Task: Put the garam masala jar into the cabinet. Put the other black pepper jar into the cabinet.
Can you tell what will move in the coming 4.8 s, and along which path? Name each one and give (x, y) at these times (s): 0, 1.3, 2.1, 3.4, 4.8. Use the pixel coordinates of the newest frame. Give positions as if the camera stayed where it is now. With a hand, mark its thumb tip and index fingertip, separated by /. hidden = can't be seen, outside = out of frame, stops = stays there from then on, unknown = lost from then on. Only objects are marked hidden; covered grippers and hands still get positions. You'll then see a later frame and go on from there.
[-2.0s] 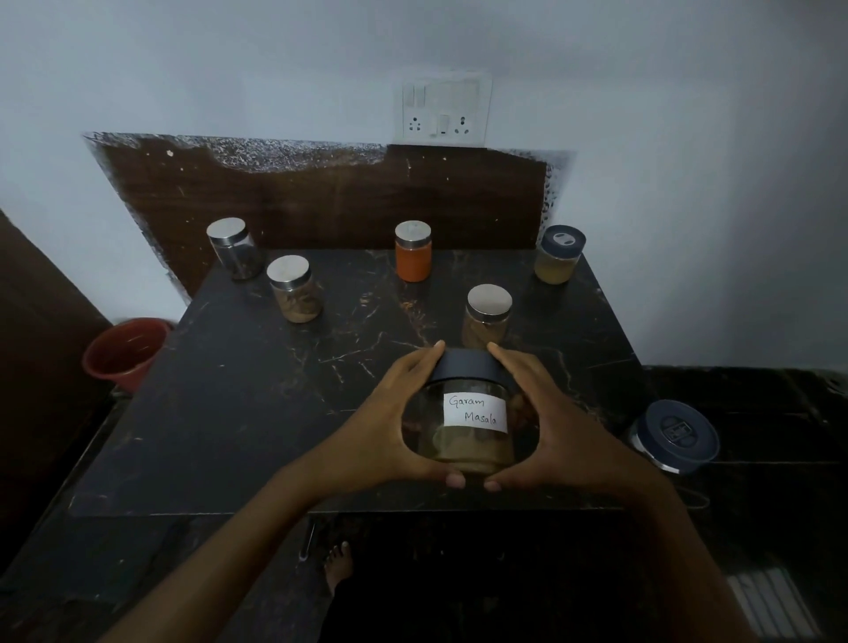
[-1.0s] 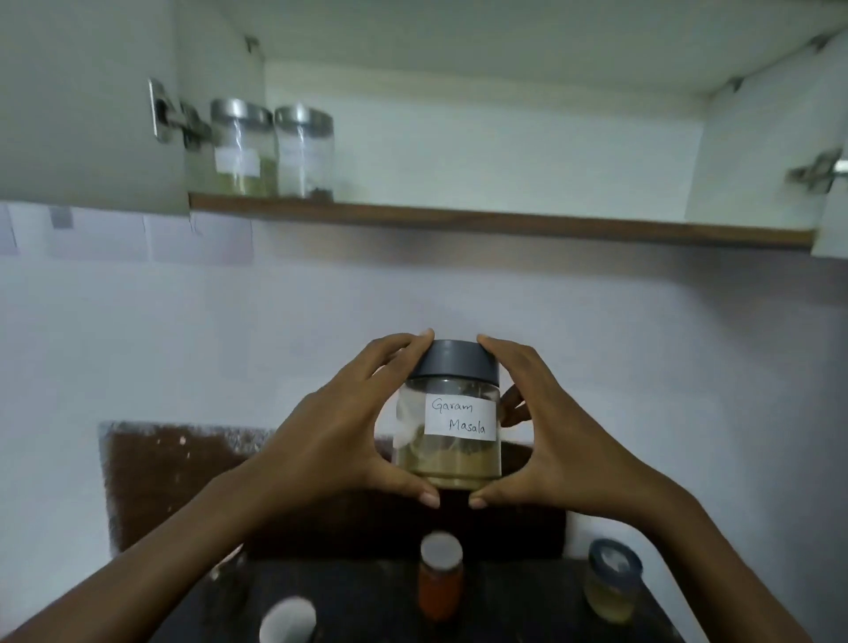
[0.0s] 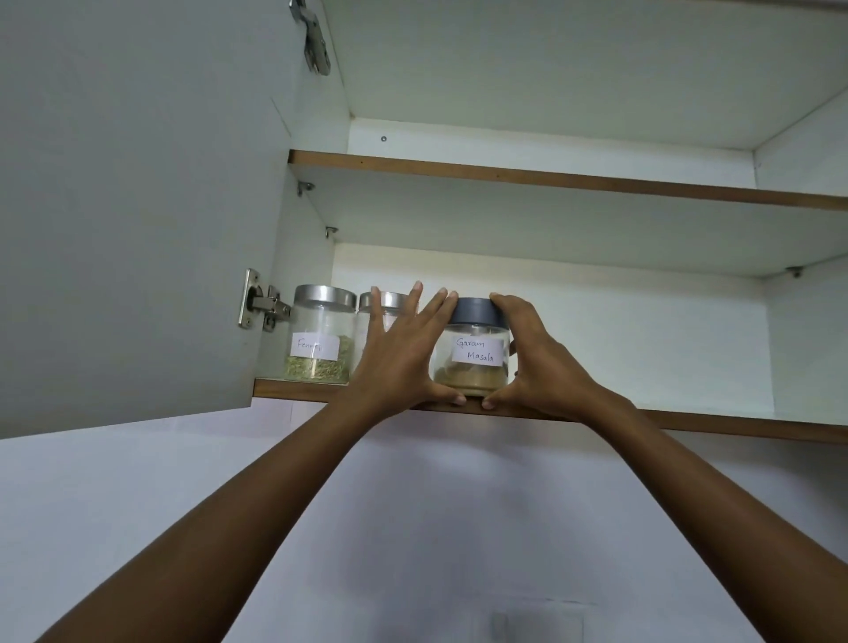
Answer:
garam masala jar with grey lid: (474, 347) (449, 346) stops
left hand: (469, 395)/(451, 284) (455, 433)/(455, 390) unknown
right hand: (483, 406)/(490, 296) (477, 427)/(504, 363) unknown

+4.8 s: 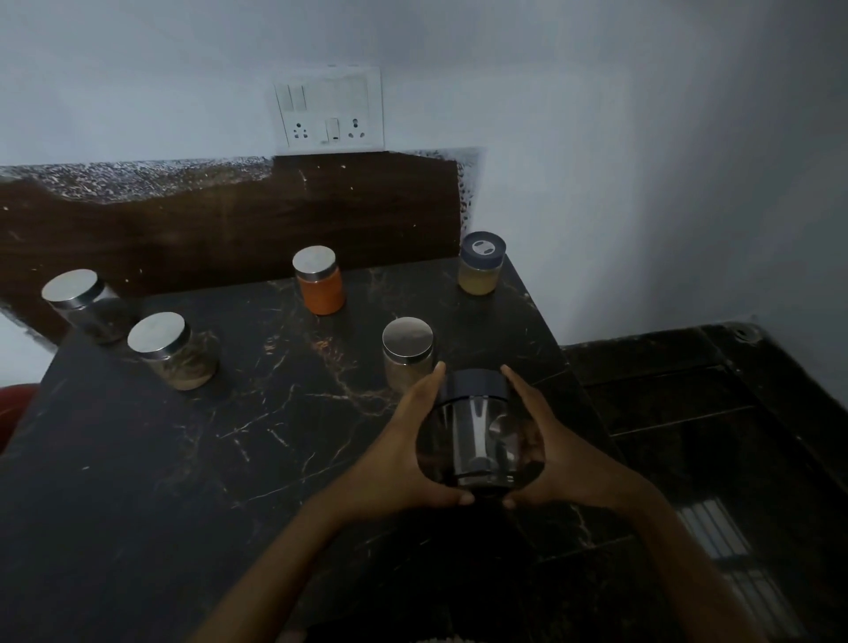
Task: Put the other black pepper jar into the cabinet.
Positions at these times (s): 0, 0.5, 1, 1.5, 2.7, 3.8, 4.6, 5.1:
black pepper jar with grey lid: (480, 430) (469, 437) (458, 443) (442, 439) outside outside outside hidden
left hand: (471, 500)/(445, 359) (467, 512)/(435, 365) (460, 516)/(428, 368) (442, 512)/(412, 369) (195, 105)/outside outside outside (147, 296)/(140, 221)
right hand: (498, 509)/(501, 362) (490, 516)/(486, 372) (480, 512)/(472, 377) (460, 510)/(457, 373) (240, 104)/outside outside outside (112, 244)/(112, 153)

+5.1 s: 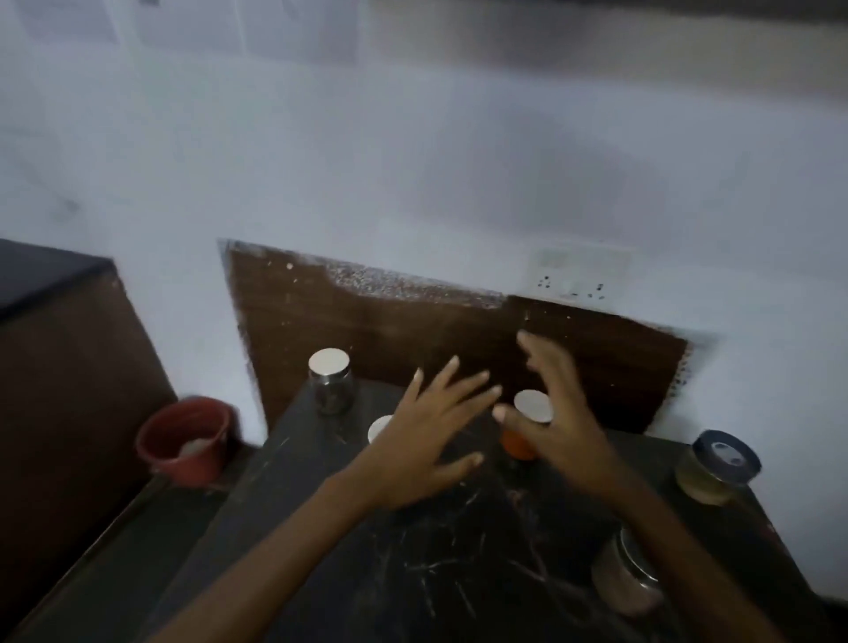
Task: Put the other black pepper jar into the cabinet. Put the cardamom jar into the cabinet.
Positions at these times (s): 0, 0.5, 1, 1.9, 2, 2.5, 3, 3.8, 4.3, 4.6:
cinnamon jar with silver lid: (382, 436) (382, 436) (396, 458) (532, 547) (539, 554) (551, 545) (556, 536) (564, 526) (572, 503) (605, 398)
left hand: (483, 453)/(499, 383) (373, 493)/(387, 437) (365, 512)/(383, 426) outside/(518, 454) outside/(535, 463) outside/(536, 456) (560, 641)/(545, 448) (560, 627)/(548, 442) (582, 604)/(563, 411) (608, 499)/(599, 302)
right hand: (493, 410)/(514, 331) (389, 475)/(403, 421) (382, 448)/(402, 413) outside/(567, 472) outside/(567, 484) outside/(588, 471) outside/(591, 462) outside/(616, 449) (608, 613)/(609, 423) (645, 511)/(666, 313)

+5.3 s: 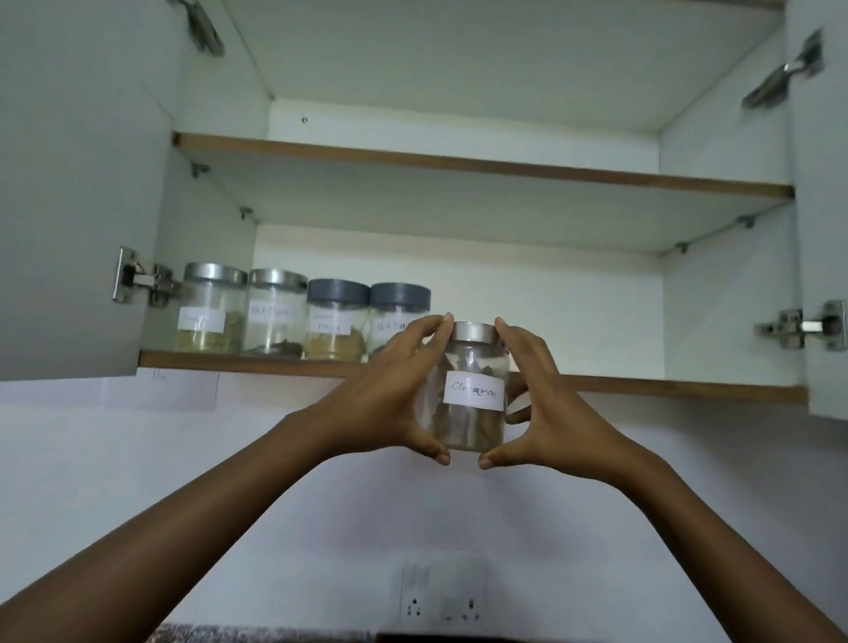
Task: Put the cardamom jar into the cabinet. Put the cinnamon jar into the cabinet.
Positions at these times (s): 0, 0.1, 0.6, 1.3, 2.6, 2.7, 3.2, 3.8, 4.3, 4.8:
cinnamon jar with silver lid: (472, 387) (477, 359) (471, 317) (459, 323) hidden hidden hidden hidden hidden hidden
left hand: (458, 462)/(455, 308) (461, 424)/(461, 284) (455, 351)/(425, 274) (440, 376)/(410, 310) outside outside outside outside outside outside
right hand: (477, 466)/(493, 316) (479, 431)/(500, 288) (480, 367)/(489, 256) (451, 346)/(471, 279) outside outside outside outside outside outside

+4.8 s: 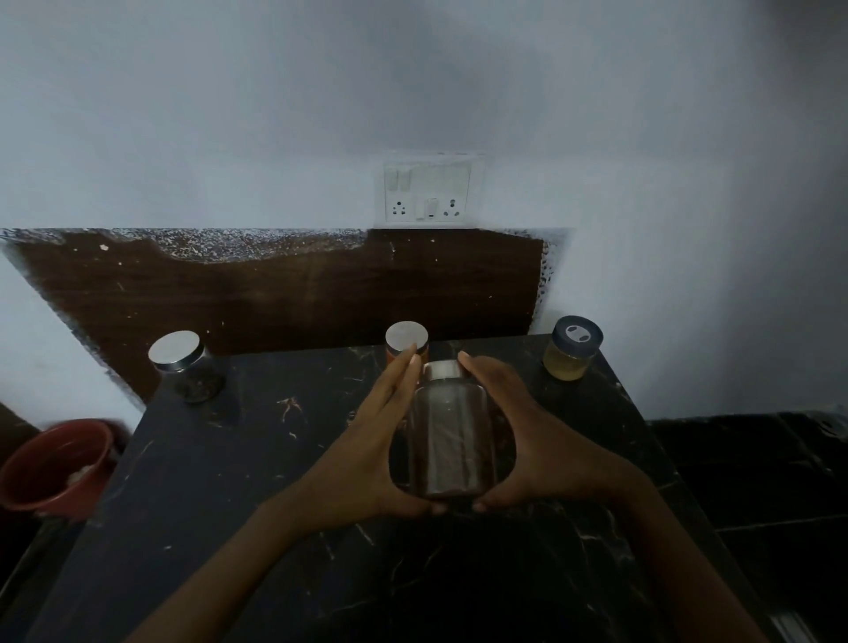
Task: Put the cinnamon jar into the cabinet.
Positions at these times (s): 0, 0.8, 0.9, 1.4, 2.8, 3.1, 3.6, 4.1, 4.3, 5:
cinnamon jar with silver lid: (450, 430) (450, 416) (450, 417) (450, 420) (472, 237) outside outside outside outside outside
left hand: (453, 509)/(420, 349) (446, 500)/(419, 342) (447, 506)/(416, 342) (447, 506)/(420, 345) (457, 338)/(440, 152) (483, 124)/outside outside outside outside outside
right hand: (468, 505)/(466, 351) (472, 503)/(467, 333) (472, 501)/(468, 336) (479, 508)/(470, 335) (488, 347)/(504, 148) (523, 141)/outside outside outside outside outside

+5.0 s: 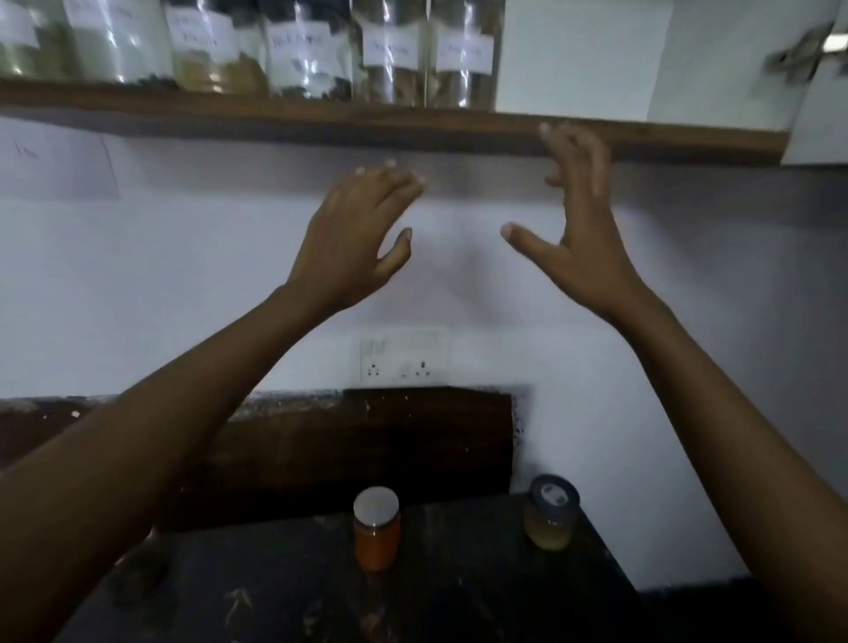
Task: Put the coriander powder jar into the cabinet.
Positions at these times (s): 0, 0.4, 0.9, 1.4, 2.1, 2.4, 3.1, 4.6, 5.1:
coriander powder jar with grey lid: (551, 512) (551, 512) (556, 508) (557, 507) (487, 604) outside outside outside (415, 627)
left hand: (410, 227)/(417, 181) (511, 436)/(518, 429) (543, 543)/(547, 490) (547, 556)/(550, 477) outside/(461, 519) outside/(412, 558) outside/(381, 558) outside/(397, 560) outside/(383, 532)
right hand: (505, 225)/(540, 137) (576, 455)/(571, 430) (552, 531)/(572, 488) (552, 511)/(559, 482) outside/(509, 517) outside/(479, 550) outside/(456, 558) outside/(435, 552) outside/(434, 537)

